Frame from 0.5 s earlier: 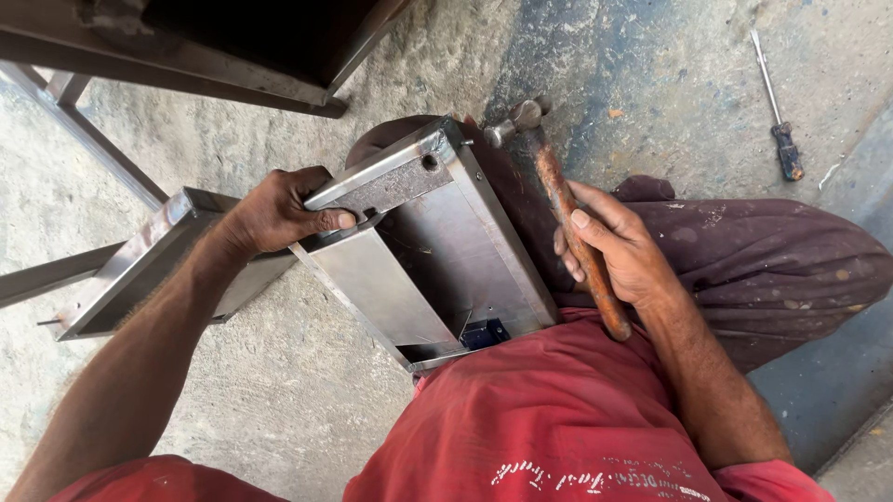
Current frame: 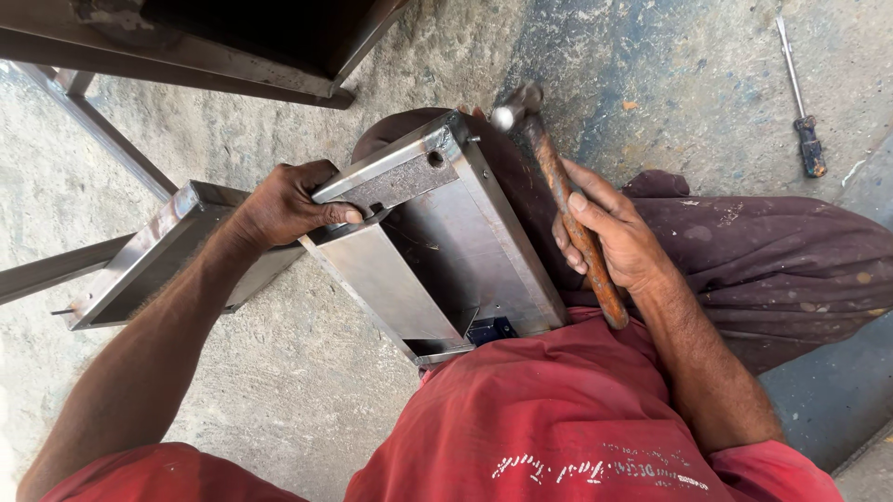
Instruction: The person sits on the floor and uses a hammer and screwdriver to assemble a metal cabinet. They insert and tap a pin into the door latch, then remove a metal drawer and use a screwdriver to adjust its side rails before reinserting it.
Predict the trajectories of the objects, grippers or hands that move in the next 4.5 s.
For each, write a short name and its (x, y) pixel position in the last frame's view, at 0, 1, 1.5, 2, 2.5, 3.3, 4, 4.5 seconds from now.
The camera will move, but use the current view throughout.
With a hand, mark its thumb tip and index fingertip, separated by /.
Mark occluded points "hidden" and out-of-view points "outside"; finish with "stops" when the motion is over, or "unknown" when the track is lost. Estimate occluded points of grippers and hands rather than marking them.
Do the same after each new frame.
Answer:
wooden-handled ball-peen hammer: (561, 192) (551, 193) (604, 161) (554, 192) (582, 167) (621, 112) (609, 84) (609, 84)
steel cabinet door with pocket and latch: (433, 244) (439, 241) (439, 246) (436, 247) (439, 244) (433, 243) (441, 244) (490, 245)
right hand: (576, 199)/(555, 164) (581, 201)/(568, 158) (593, 191)/(587, 152) (581, 197)/(573, 159) (589, 190)/(587, 143) (603, 127)/(625, 79) (417, 168)/(424, 156) (388, 155)/(383, 112)

